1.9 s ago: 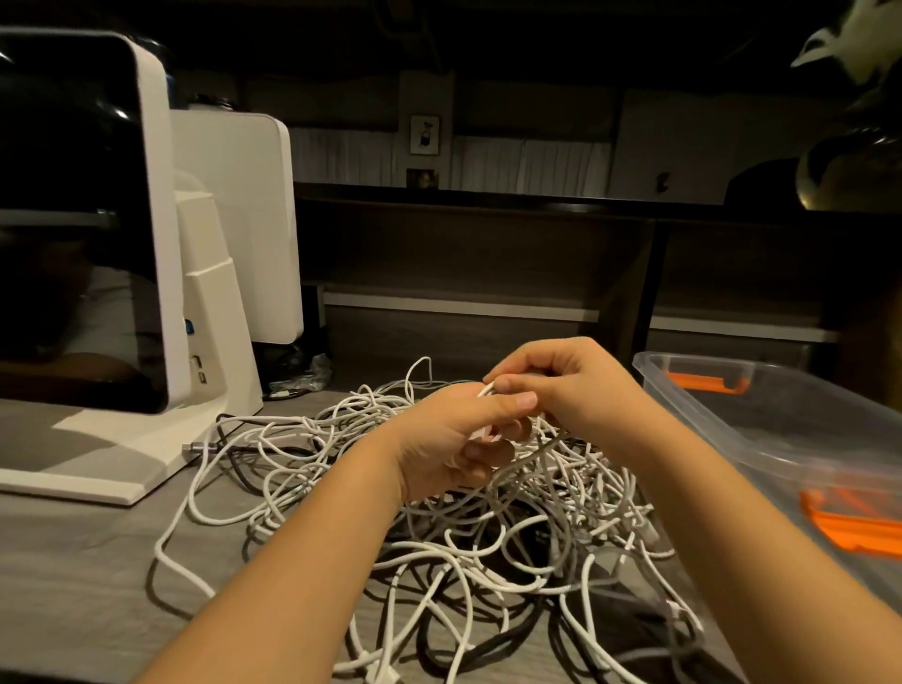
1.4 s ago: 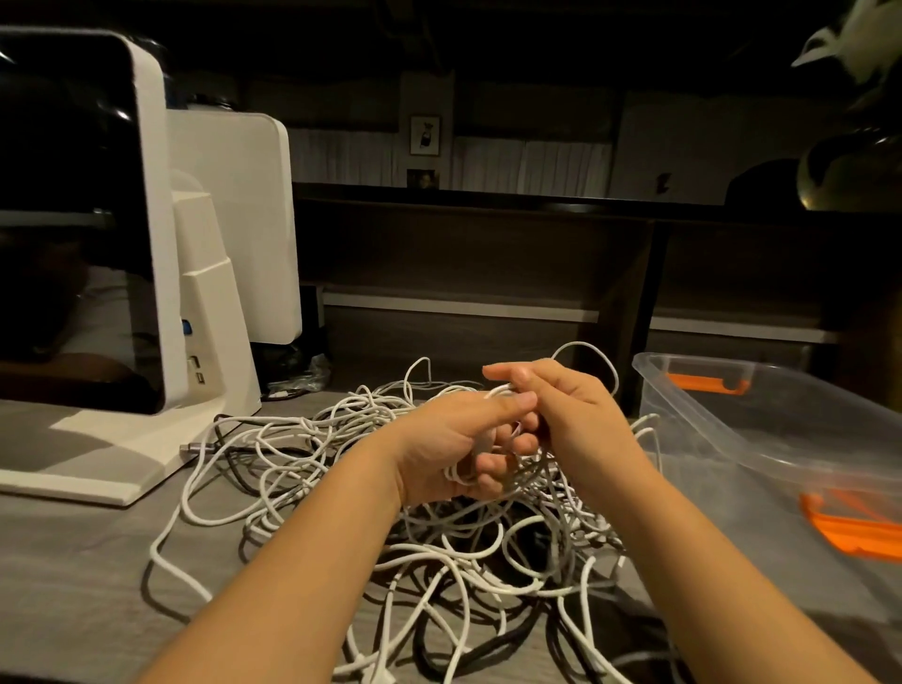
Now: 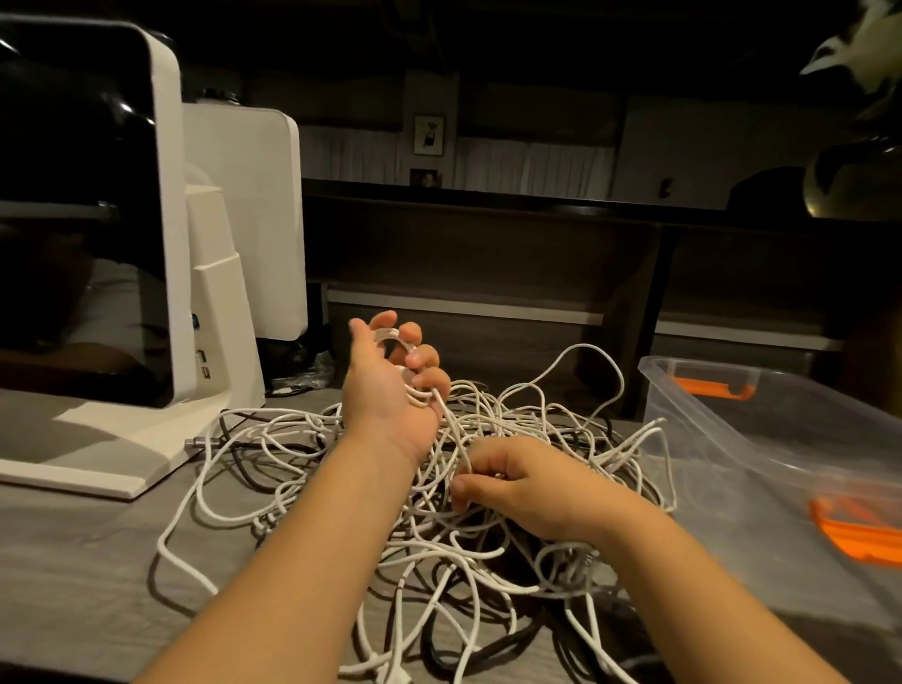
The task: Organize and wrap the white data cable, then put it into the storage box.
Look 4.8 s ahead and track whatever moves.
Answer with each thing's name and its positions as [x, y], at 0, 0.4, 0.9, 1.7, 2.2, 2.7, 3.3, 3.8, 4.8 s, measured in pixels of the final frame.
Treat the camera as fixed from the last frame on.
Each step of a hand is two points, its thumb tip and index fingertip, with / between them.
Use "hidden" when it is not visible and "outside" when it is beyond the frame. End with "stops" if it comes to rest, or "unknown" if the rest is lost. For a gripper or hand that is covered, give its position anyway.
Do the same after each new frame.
white data cable: [402, 365] [396, 362] [379, 367] [481, 425] [484, 451] [483, 445] [499, 396] [481, 370] [450, 382]
left hand: [361, 316]/[402, 313] [353, 321]/[396, 316] [338, 330]/[358, 324] [532, 346]/[550, 424] [555, 424]/[550, 443] [562, 423]/[562, 434] [501, 343]/[523, 389] [467, 322]/[503, 355] [421, 328]/[457, 337]
right hand: [444, 482]/[447, 507] [541, 362]/[528, 367] [490, 439]/[475, 431] [494, 400]/[495, 393] [507, 413]/[495, 417] [502, 404]/[502, 400] [519, 371]/[499, 404] [507, 393]/[494, 415] [470, 440]/[480, 460]

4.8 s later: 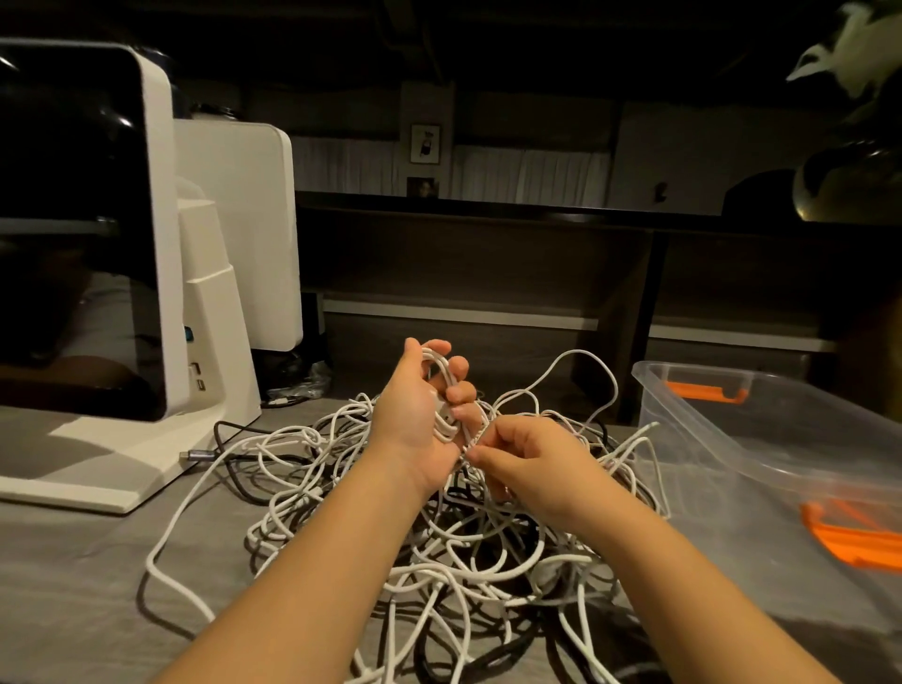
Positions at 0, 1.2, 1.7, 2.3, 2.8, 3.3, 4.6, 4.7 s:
white data cable: [443, 392] [415, 353] [471, 444] [478, 447] [501, 431] [457, 386] [357, 359] [362, 354]
left hand: [413, 338]/[449, 347] [386, 310]/[429, 328] [542, 383]/[540, 439] [522, 357]/[558, 445] [515, 383]/[533, 421] [434, 335]/[473, 357] [328, 340]/[362, 334] [336, 332]/[373, 330]
right hand: [463, 450]/[474, 470] [464, 469]/[447, 459] [487, 417]/[499, 390] [494, 410]/[494, 412] [522, 384]/[503, 401] [528, 383]/[506, 386] [468, 452]/[458, 459] [474, 456]/[456, 459]

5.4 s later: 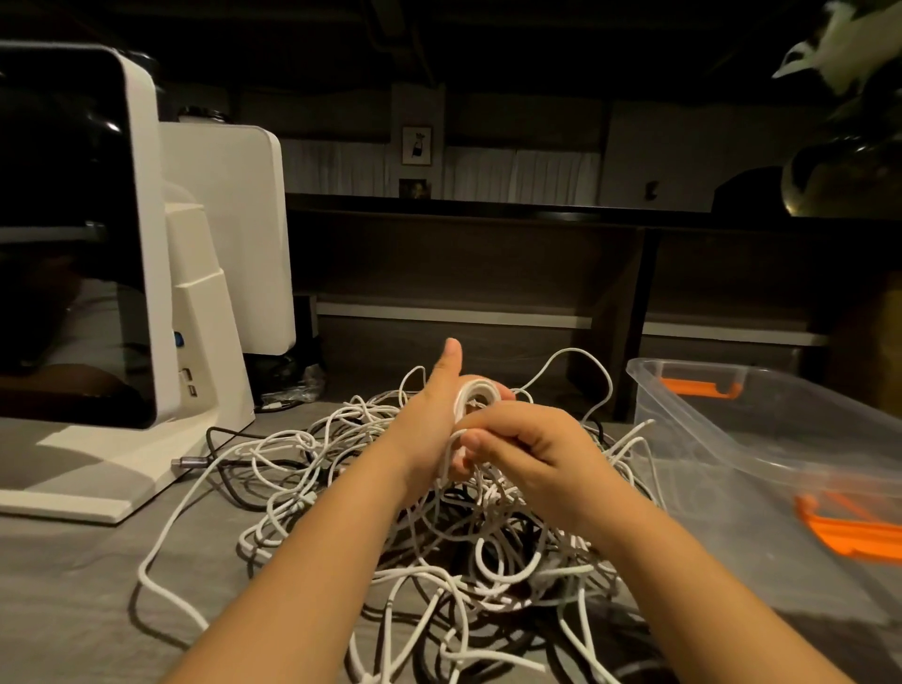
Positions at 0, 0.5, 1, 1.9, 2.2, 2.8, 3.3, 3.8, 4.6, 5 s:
white data cable: [468, 412] [471, 461] [481, 464] [513, 456] [526, 471] [447, 385] [421, 381] [387, 376] [401, 365] [467, 449]
left hand: [455, 333]/[520, 416] [537, 393]/[548, 453] [547, 411]/[552, 451] [529, 393]/[560, 471] [552, 426]/[561, 479] [425, 346]/[468, 368] [388, 333]/[429, 329] [350, 333]/[388, 323] [364, 316]/[417, 345] [528, 377]/[533, 439]
right hand: [458, 434]/[441, 445] [492, 417]/[495, 424] [500, 415]/[501, 421] [554, 350]/[542, 395] [545, 357]/[543, 397] [518, 387]/[519, 394] [459, 449]/[474, 476] [487, 412]/[486, 426] [473, 433]/[472, 431] [482, 421]/[499, 406]

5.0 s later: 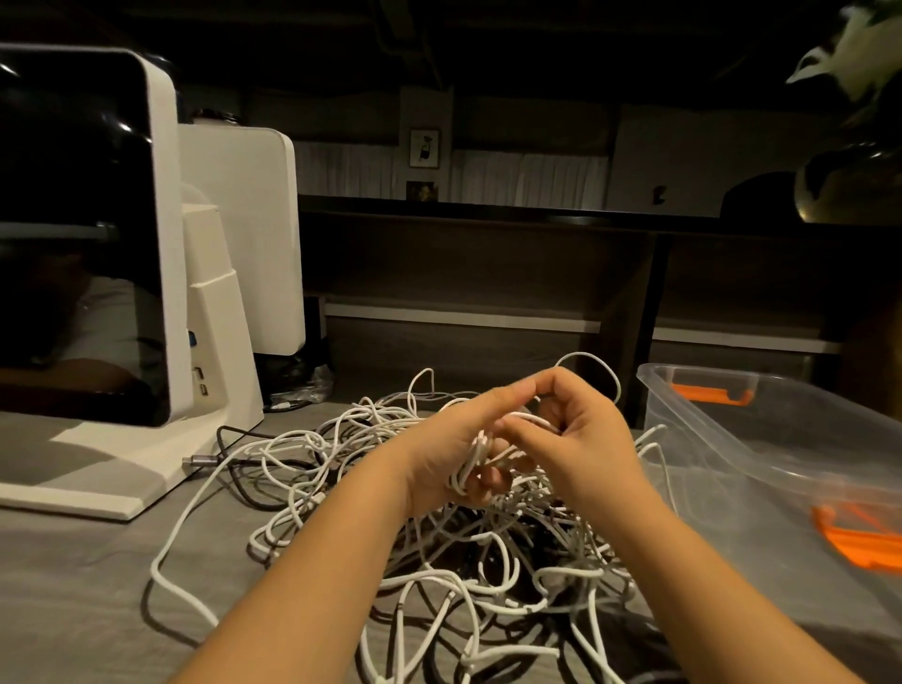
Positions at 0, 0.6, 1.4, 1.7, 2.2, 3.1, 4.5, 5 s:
white data cable: [478, 451] [492, 426] [470, 383] [467, 396] [402, 376] [490, 457] [479, 418] [416, 387]
left hand: [540, 380]/[545, 443] [502, 369]/[528, 418] [471, 343]/[499, 357] [449, 337]/[485, 352] [372, 316]/[401, 320] [561, 479]/[554, 471] [496, 383]/[509, 393] [416, 359]/[433, 361]
right hand: [493, 424]/[510, 409] [520, 391]/[511, 415] [506, 407]/[504, 420] [489, 431]/[489, 451] [512, 427]/[496, 420] [504, 408]/[506, 427] [550, 377]/[537, 395] [528, 398]/[527, 428]

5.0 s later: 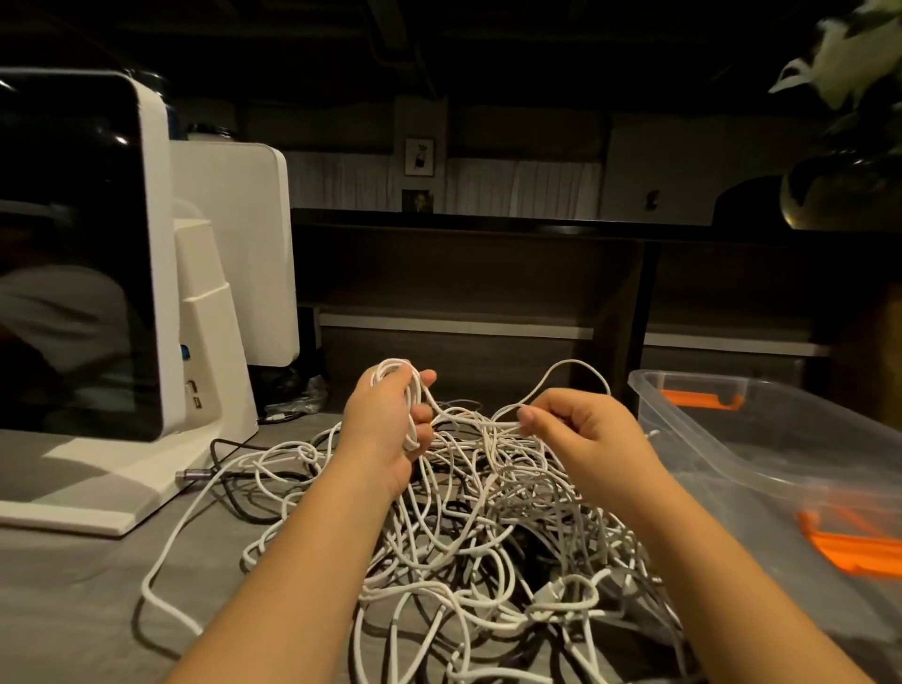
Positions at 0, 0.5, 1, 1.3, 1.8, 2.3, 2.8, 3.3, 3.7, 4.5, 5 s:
white data cable: [407, 398] [412, 403] [511, 465] [531, 468] [521, 437] [500, 408] [474, 424] [453, 420] [455, 404] [506, 438] [543, 451]
left hand: [408, 370]/[425, 371] [407, 362]/[424, 373] [528, 481]/[543, 468] [525, 488]/[548, 493] [518, 444]/[543, 420] [502, 410]/[524, 379] [466, 412]/[482, 424] [462, 397]/[479, 402] [436, 378]/[453, 399] [508, 444]/[539, 419] [551, 439]/[549, 404]
right hand: [518, 407]/[517, 437] [486, 457]/[488, 474] [502, 410]/[514, 415] [516, 401]/[532, 414] [525, 402]/[537, 432] [491, 434]/[480, 445] [504, 427]/[505, 440] [506, 434]/[500, 447] [503, 423]/[505, 440] [496, 439]/[493, 446] [522, 414]/[536, 432]

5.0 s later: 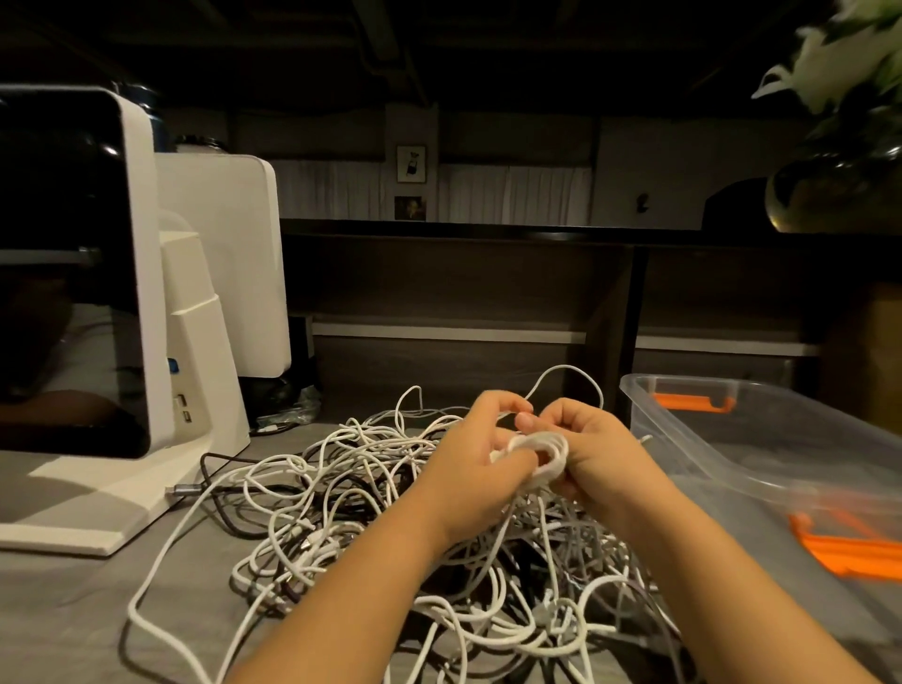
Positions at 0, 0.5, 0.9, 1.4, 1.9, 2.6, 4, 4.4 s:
white data cable: [536, 458] [491, 417] [466, 414] [492, 410] [509, 418] [494, 424] [599, 368] [774, 352]
left hand: [543, 447]/[540, 411] [488, 402]/[506, 427] [457, 402]/[478, 420] [485, 430]/[495, 427] [507, 406]/[512, 425] [489, 406]/[502, 417] [595, 363]/[606, 350] [768, 349]/[771, 325]
right hand: [513, 421]/[528, 440] [496, 436]/[507, 437] [489, 432]/[494, 433] [492, 426]/[504, 436] [497, 419]/[493, 419] [491, 432]/[487, 426] [610, 374]/[607, 370] [781, 361]/[787, 361]

